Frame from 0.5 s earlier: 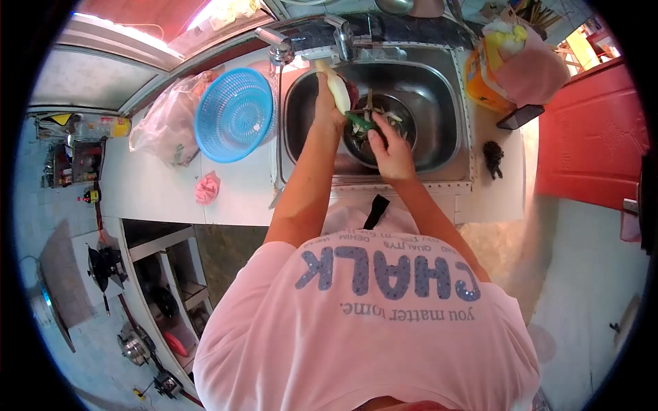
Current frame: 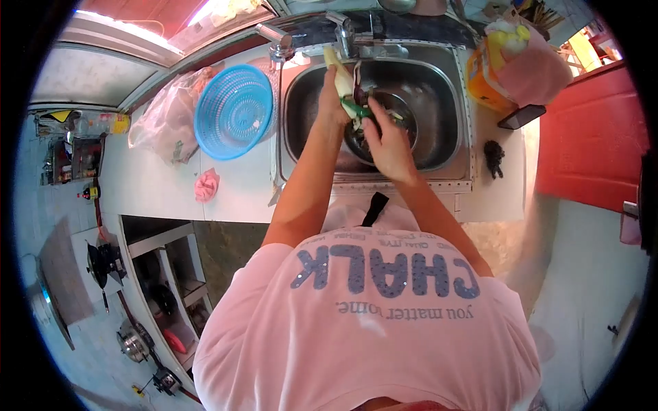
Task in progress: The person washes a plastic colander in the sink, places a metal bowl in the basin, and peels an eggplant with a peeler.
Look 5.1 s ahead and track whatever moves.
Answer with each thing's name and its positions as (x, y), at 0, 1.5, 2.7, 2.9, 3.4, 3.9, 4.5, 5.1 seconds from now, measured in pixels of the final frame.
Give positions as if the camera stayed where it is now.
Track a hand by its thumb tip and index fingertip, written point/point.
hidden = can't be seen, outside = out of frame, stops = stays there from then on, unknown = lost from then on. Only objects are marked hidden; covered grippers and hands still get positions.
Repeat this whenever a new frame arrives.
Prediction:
peeled eggplant: (341, 78) (343, 76) (331, 83) (346, 99) (363, 125) (353, 134) (339, 135) (332, 133)
green peeler with dark handle: (361, 112) (362, 122) (385, 125) (395, 128) (397, 100) (390, 103) (384, 108) (383, 114)
left hand: (333, 65)/(349, 67) (335, 73)/(354, 75) (322, 71)/(341, 73) (340, 91)/(355, 92) (350, 136)/(354, 114) (348, 143)/(352, 121) (349, 141)/(354, 123) (352, 138)/(363, 122)
right hand: (366, 122)/(372, 101) (371, 131)/(375, 107) (390, 136)/(395, 118) (394, 135)/(399, 125) (393, 112)/(388, 110) (379, 120)/(381, 116) (379, 124)/(374, 124) (373, 131)/(372, 125)

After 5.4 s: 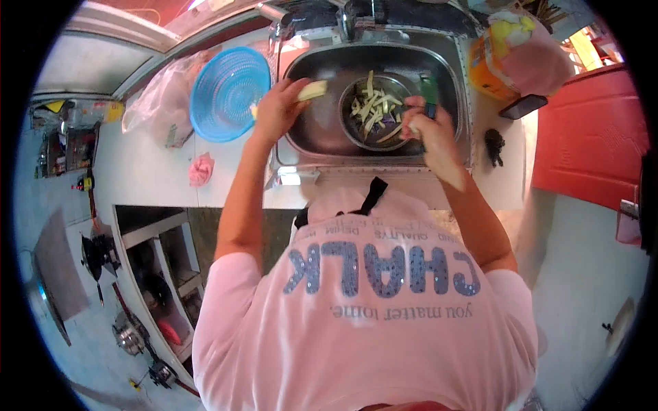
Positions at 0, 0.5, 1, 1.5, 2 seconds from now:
peeled eggplant: (291, 98) (369, 115) (265, 95) (260, 86) (260, 86)
green peeler with dark handle: (430, 100) (380, 104) (408, 116) (374, 107) (351, 115)
left hand: (318, 102)/(320, 82) (379, 113)/(371, 106) (249, 78)/(255, 77) (361, 106)/(368, 107) (355, 113)/(362, 105)
right hand: (409, 112)/(408, 99) (377, 122)/(392, 105) (404, 124)/(403, 113) (374, 128)/(388, 97) (504, 110)/(529, 116)

